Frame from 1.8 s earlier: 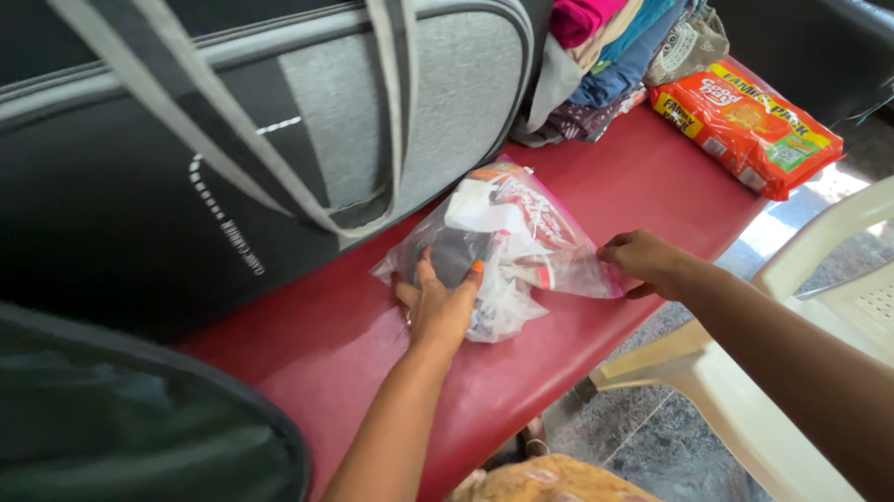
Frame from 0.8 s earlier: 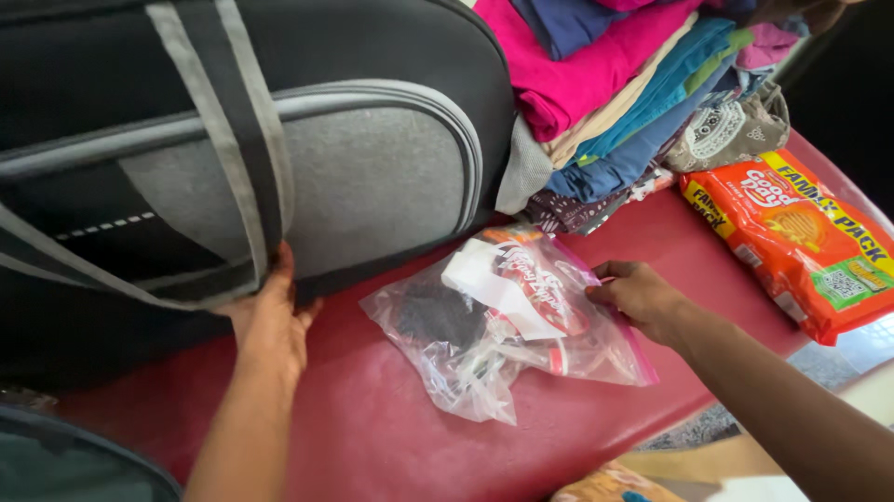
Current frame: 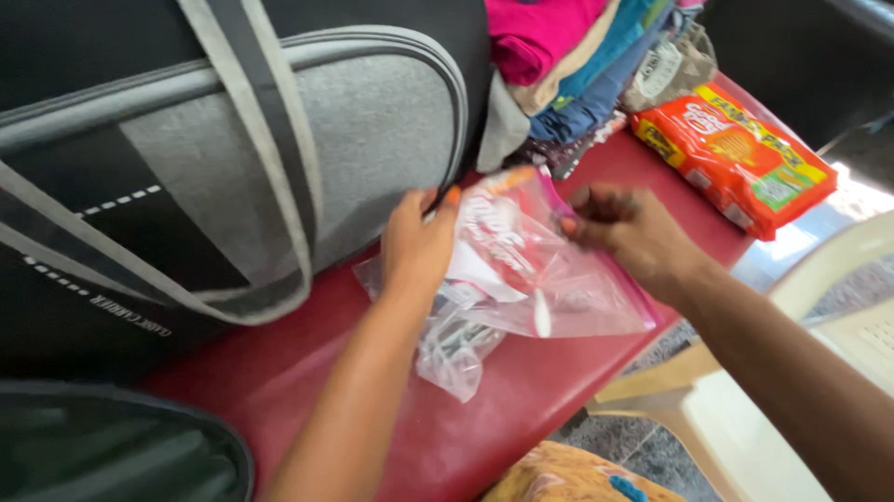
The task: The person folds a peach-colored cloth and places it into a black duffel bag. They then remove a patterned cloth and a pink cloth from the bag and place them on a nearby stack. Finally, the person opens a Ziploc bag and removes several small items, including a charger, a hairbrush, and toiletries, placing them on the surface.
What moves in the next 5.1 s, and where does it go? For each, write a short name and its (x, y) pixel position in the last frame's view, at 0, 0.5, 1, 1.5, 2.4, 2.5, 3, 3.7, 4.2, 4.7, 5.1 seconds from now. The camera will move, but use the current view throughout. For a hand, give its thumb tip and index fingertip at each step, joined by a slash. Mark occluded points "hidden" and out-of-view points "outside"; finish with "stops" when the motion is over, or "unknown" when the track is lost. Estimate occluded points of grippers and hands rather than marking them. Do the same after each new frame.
clear Ziploc bag with pink zipper: (510, 276) (543, 198) (498, 246) (475, 232) (486, 235) (498, 237) (548, 240) (545, 233) (508, 281) (502, 278) (497, 294)
orange soap packet: (506, 183) (440, 198) (457, 231) (419, 231) (427, 244) (436, 246) (452, 256) (454, 255) (452, 244) (451, 237) (464, 233)
pink and white spray bottle: hidden hidden hidden hidden hidden hidden hidden (573, 311) (479, 316) (494, 314) (488, 320)
red and white toothbrush: (539, 300) hidden hidden hidden hidden hidden hidden hidden (504, 339) (519, 337) (517, 350)
pink hairbrush with black bristles: (480, 301) (557, 291) (466, 318) (472, 313) (483, 305) (486, 305) (507, 322) hidden hidden (446, 304) (447, 306)
strip of silver sachets: (454, 342) hidden hidden hidden hidden hidden (590, 303) (504, 339) (458, 358) (480, 363) (471, 362)
left hand: (452, 189)/(435, 191) (412, 121)/(419, 126) (432, 138)/(431, 141) (371, 149)/(370, 154) (427, 177)/(416, 136) (443, 180)/(437, 134) (451, 157)/(463, 142) (406, 170)/(451, 145) (464, 193)/(481, 164) (444, 326)/(415, 339) (438, 338)/(416, 322)
right hand: (564, 229)/(563, 226) (575, 87)/(564, 80) (445, 157)/(438, 126) (544, 107)/(541, 83) (519, 130)/(516, 112) (518, 135)/(513, 119) (536, 133)/(537, 131) (581, 99)/(584, 96) (579, 218)/(574, 199) (550, 242)/(542, 234) (532, 279)/(527, 279)

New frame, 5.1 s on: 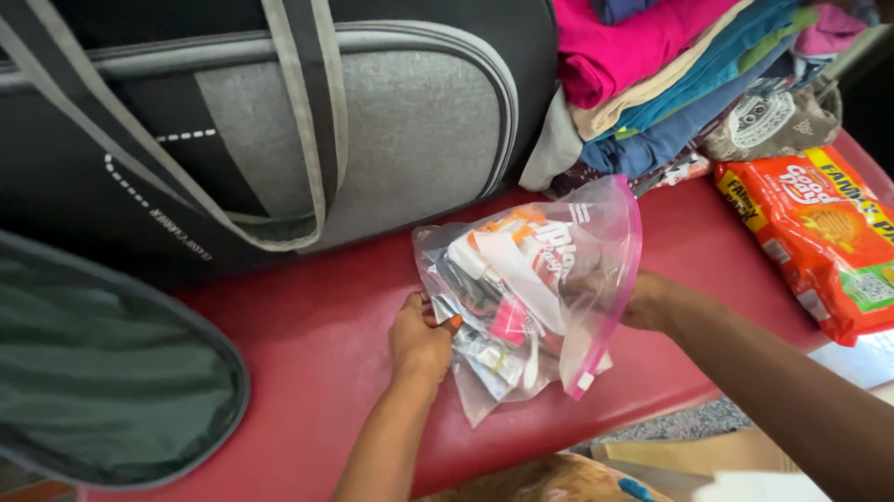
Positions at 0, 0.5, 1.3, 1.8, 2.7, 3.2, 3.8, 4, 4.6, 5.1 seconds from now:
clear Ziploc bag with pink zipper: (528, 296) (496, 292) (520, 290) (527, 290) (524, 288) stops
white charger with red cable: (469, 257) (430, 248) (595, 211) (718, 209) (730, 162) (736, 186) (740, 215) (743, 222) (731, 171) (731, 171)
orange soap packet: (511, 226) (502, 224) (523, 221) (580, 222) (582, 226) (586, 225) (577, 220) (579, 219) (574, 223) (570, 242)
pink and white spray bottle: (511, 318) (487, 313) (500, 306) (509, 283) (506, 287) (512, 284) (502, 284) (505, 285) (503, 285) (501, 292)
red and white toothbrush: (532, 356) (506, 349) (527, 342) (535, 322) (537, 311) (542, 309) (537, 307) (535, 310) (531, 319) (532, 325)
pink hairbrush with black bristles: (475, 293) (454, 284) (473, 290) (475, 285) (475, 289) (475, 286) stops
strip of silver sachets: (483, 354) (447, 347) (456, 346) (454, 340) (455, 341) (458, 337) (454, 336) (454, 334) (453, 344) (452, 344)
left hand: (457, 321)/(440, 300) (430, 314)/(416, 292) (431, 320)/(417, 307) (429, 317)/(412, 305) (429, 319)/(413, 308) (432, 320)/(416, 306) (428, 318)/(412, 306) (429, 317)/(413, 305) (428, 324)/(414, 313) (427, 326)/(414, 314)
right hand: (568, 290)/(562, 290) (553, 274)/(544, 262) (608, 242)/(598, 219) (788, 171)/(771, 169) (731, 199)/(737, 161) (767, 220)/(777, 224) (763, 243)/(759, 217) (738, 237)/(766, 207) (626, 218)/(613, 192) (581, 252)/(582, 224)

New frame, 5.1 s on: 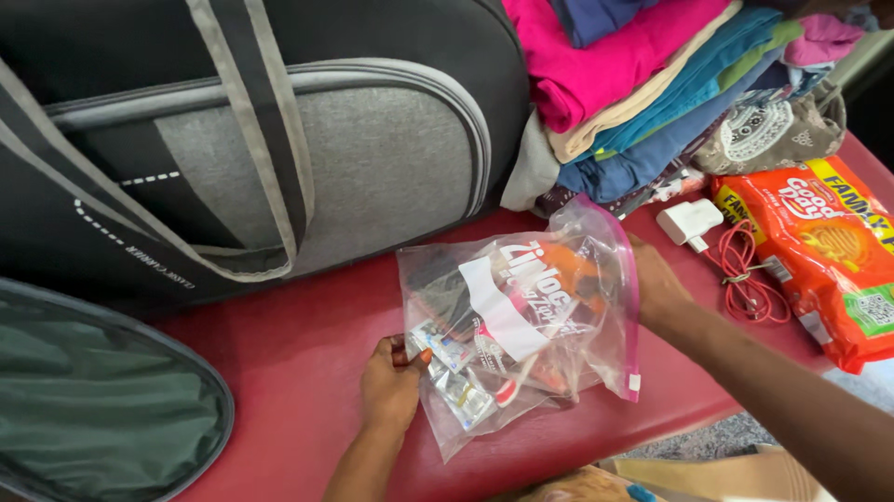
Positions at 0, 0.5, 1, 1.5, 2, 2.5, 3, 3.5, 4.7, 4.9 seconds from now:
orange soap packet: (573, 271) (668, 242) (666, 256) (597, 183) (536, 235) (534, 256) (564, 265) (629, 303) (658, 277) (644, 259)
orange soap bar: hidden (554, 261) (558, 262) hidden hidden hidden (677, 208) (605, 209) hidden hidden
pink hairbrush with black bristles: (468, 314) (468, 313) (469, 314) (449, 311) (449, 311) (449, 311) (449, 311) (449, 311) (469, 321) (468, 323)
strip of silver sachets: (450, 376) (451, 379) (452, 376) (435, 364) (435, 364) (435, 364) (435, 364) (435, 364) (456, 388) (451, 388)
left hand: (427, 355)/(415, 342) (426, 357)/(415, 345) (428, 341)/(386, 323) (634, 220)/(560, 211) (571, 257)/(527, 241) (549, 278)/(516, 238) (558, 290)/(533, 241) (594, 283)/(565, 229) (424, 324)/(388, 307) (434, 343)/(395, 315)
right hand: (584, 281)/(586, 252) (666, 263)/(670, 248) (675, 266)/(673, 253) (614, 254)/(594, 246) (548, 279)/(551, 262) (547, 280)/(550, 260) (695, 220)/(693, 202) (615, 214)/(617, 187) (666, 301)/(663, 292) (662, 280)/(651, 267)

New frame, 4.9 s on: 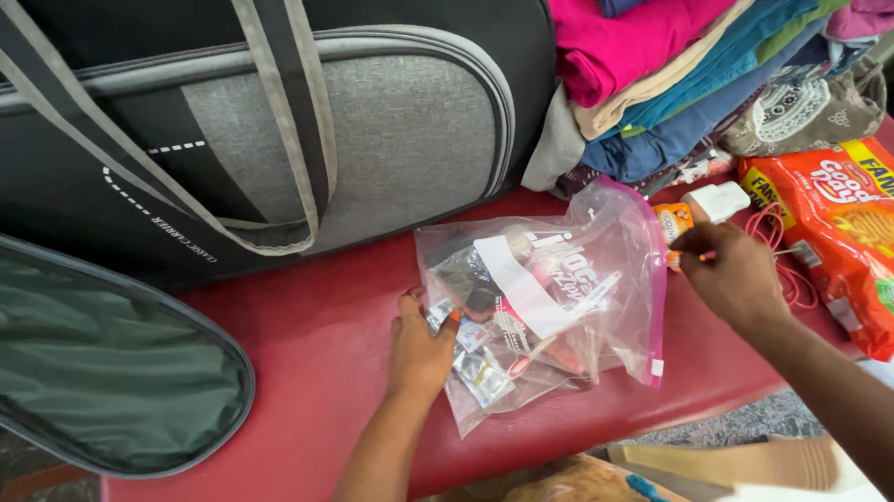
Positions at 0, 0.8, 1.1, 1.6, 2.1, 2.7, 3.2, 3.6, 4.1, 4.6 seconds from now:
clear Ziploc bag with pink zipper: (542, 300) (536, 298) (517, 305) (509, 309) (500, 311) (489, 309) (493, 316) (501, 314) stops
orange soap packet: (675, 229) (649, 240) stops
pink and white spray bottle: (528, 290) (634, 236) (693, 183) (653, 191) stops
small jar with pink lid: (518, 245) hidden hidden hidden (471, 260) (539, 249) (593, 240) (671, 238) (636, 255) (636, 255)
red and white toothbrush: (564, 323) (559, 325) (547, 333) (537, 335) (526, 342) (516, 350) (533, 332) (539, 329) (539, 334) (640, 240)
pink hairbrush with black bristles: (489, 298) (486, 298) (474, 304) (467, 311) (455, 310) (445, 302) (454, 316) stops
small red toothpaste tube: (562, 358) (562, 355) (552, 365) (544, 364) stops
strip of silver sachets: (472, 360) (468, 357) (457, 366) (453, 377) (456, 393) (451, 377) (452, 387) stops
left hand: (456, 316)/(418, 289) (446, 344)/(414, 307) (432, 354)/(403, 317) (427, 366)/(392, 325) (462, 327)/(408, 279) (454, 348)/(406, 283) (454, 356)/(404, 290) stops
right hand: (686, 262)/(674, 248) (657, 253)/(654, 217) (708, 194)/(724, 151) (662, 195)/(678, 144) (542, 267)/(532, 251) (478, 267)/(476, 257) (603, 205)/(582, 220) (668, 259)/(669, 222) (582, 289)/(563, 266) (702, 247)/(706, 234)

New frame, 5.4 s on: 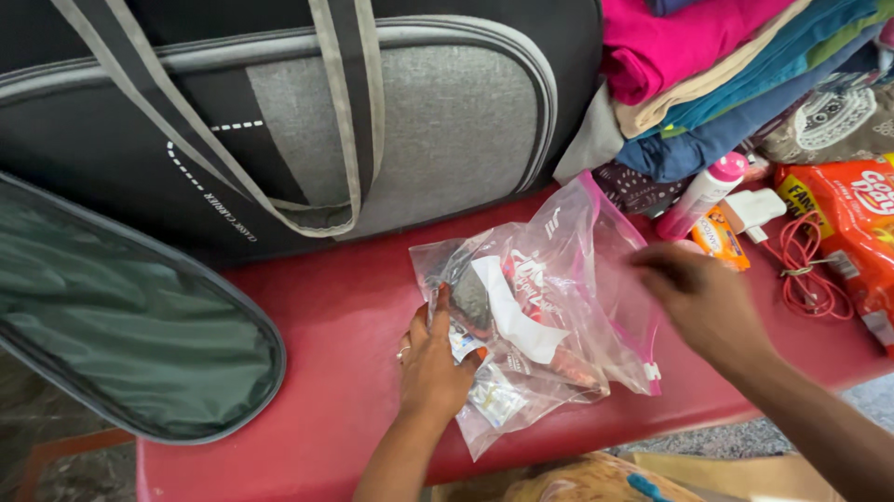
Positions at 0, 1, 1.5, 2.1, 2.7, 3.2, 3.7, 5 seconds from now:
clear Ziploc bag with pink zipper: (538, 310) (532, 306) (531, 310) (542, 311) (539, 308) (543, 305) (630, 299) (449, 311)
pink hairbrush with black bristles: (489, 314) (483, 303) (483, 303) (494, 299) (511, 300) (598, 279) (740, 251) (612, 277)
small red toothpaste tube: (573, 368) hidden hidden hidden hidden hidden hidden (387, 303)
strip of silver sachets: (487, 382) (486, 376) (486, 374) (473, 358) (453, 319) (451, 328) (520, 340) (378, 333)
left hand: (482, 357)/(440, 285) (512, 383)/(443, 298) (515, 384)/(444, 297) (511, 400)/(448, 305) (525, 385)/(471, 309) (519, 390)/(464, 317) (503, 329)/(476, 266) (440, 352)/(401, 304)
right hand: (636, 286)/(632, 272) (533, 324)/(529, 313) (534, 332)/(538, 297) (549, 354)/(535, 328) (563, 343)/(551, 338) (696, 291)/(696, 274) (845, 262)/(852, 263) (648, 306)/(656, 288)

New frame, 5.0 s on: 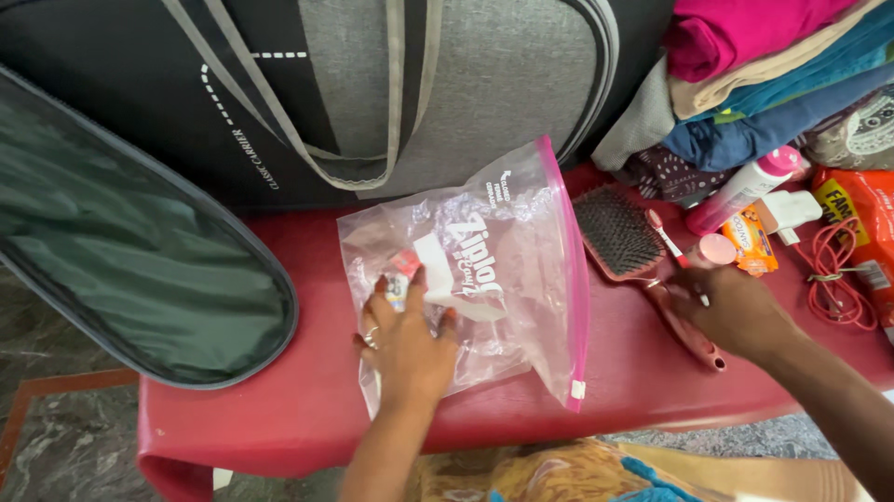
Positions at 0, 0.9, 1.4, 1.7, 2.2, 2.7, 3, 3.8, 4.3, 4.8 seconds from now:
clear Ziploc bag with pink zipper: (468, 279) (459, 293) (461, 296) (473, 287) (465, 277) (468, 282) (461, 291) (528, 281) (526, 302) (506, 303)
pink hairbrush with black bristles: (637, 259) (614, 269) stops
small red toothpaste tube: (405, 265) (419, 274) (446, 281) (600, 238) (679, 262) stops
strip of silver sachets: (394, 293) (393, 307) (395, 305) (396, 305) (388, 304) (410, 317) (411, 330) (447, 280) (456, 244) (550, 284)
left hand: (455, 318)/(420, 267) (430, 353)/(391, 302) (446, 357)/(397, 305) (441, 352)/(397, 302) (434, 342)/(390, 300) (396, 341)/(351, 327) (390, 348)/(357, 325) (426, 310)/(427, 289) (424, 332)/(392, 268) (429, 376)/(396, 297)
right hand: (666, 295)/(675, 278) (466, 298)/(462, 286) (462, 292)/(467, 287) (654, 252)/(638, 253) (696, 302)/(720, 307) (549, 263)/(532, 246) (500, 295)/(491, 255) (491, 306)/(483, 298) (505, 295)/(495, 283) (548, 291)/(529, 273)

